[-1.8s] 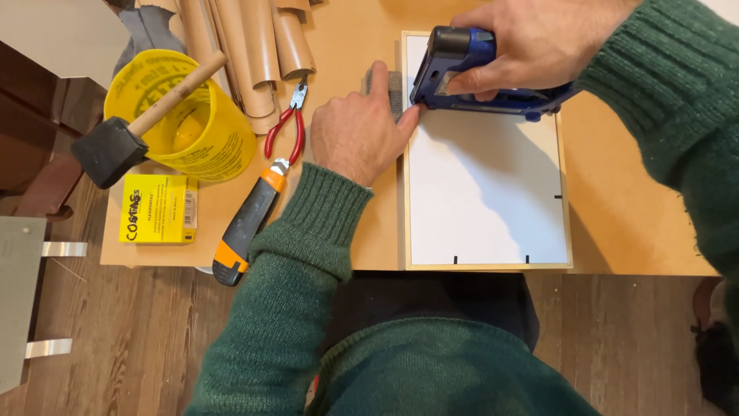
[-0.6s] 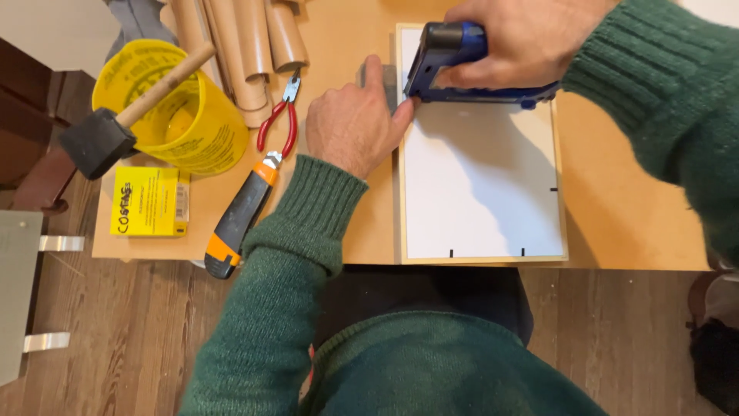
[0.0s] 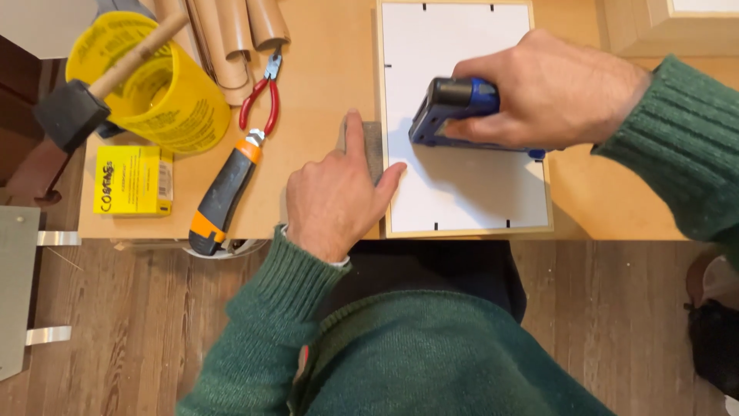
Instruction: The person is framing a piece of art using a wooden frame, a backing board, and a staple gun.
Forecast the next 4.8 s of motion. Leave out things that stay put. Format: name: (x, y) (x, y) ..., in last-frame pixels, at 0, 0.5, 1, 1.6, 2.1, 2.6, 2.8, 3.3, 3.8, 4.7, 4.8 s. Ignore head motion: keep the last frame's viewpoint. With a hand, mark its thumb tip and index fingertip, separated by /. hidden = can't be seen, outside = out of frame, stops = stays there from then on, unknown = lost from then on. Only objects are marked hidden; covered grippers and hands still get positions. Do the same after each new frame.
blue staple gun: (476, 121) (460, 163) (453, 166) (575, 171) (694, 177) (709, 164) stops
grey rectangular block: (366, 153) (370, 165) (371, 168) (366, 176) (304, 140) (295, 141) stops
wooden frame with pink artwork: (464, 113) (464, 113) (464, 113) (464, 113) (464, 113) (464, 113) (467, 118) (488, 63) (506, 82) (517, 81) (522, 58)
left hand: (401, 169)/(345, 111) (400, 187)/(348, 123) (399, 189)/(348, 128) (403, 226)/(345, 134) (341, 182)/(284, 99) (389, 154)/(372, 124) (412, 157)/(389, 128) (398, 141)/(391, 97) (374, 29)/outside (310, 171)/(385, 123) (384, 201)/(399, 137)
right hand: (449, 129)/(472, 98) (431, 179)/(437, 137) (428, 183)/(439, 148) (541, 144)/(558, 127) (697, 126)/(693, 133) (636, 154)/(652, 129) (548, 157)/(559, 136) (592, 142)/(602, 102) (737, 44)/(649, 19) (637, 140)/(578, 122) (606, 146)/(576, 106)

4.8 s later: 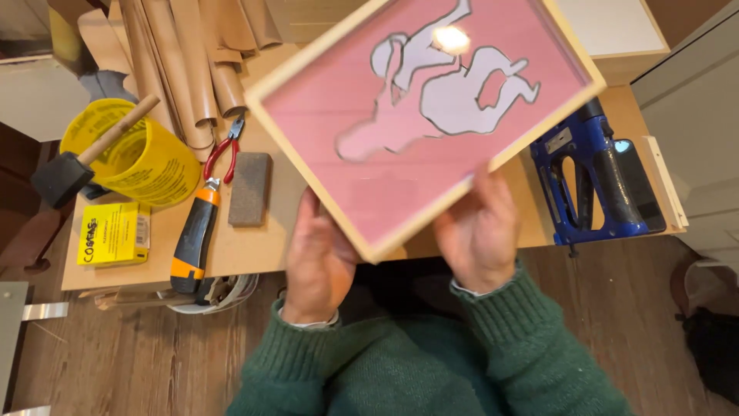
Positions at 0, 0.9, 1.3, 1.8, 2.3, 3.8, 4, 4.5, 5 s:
wooden frame with pink artwork: (427, 98) (391, 89) (401, 82) outside outside outside outside outside outside
left hand: (308, 219)/(328, 169) outside/(216, 2) (282, 248)/(283, 248) (236, 45)/(251, 50) outside outside outside outside outside
right hand: (492, 159)/(466, 130) (401, 225)/(384, 217) (433, 197)/(421, 186) outside outside outside outside outside unknown

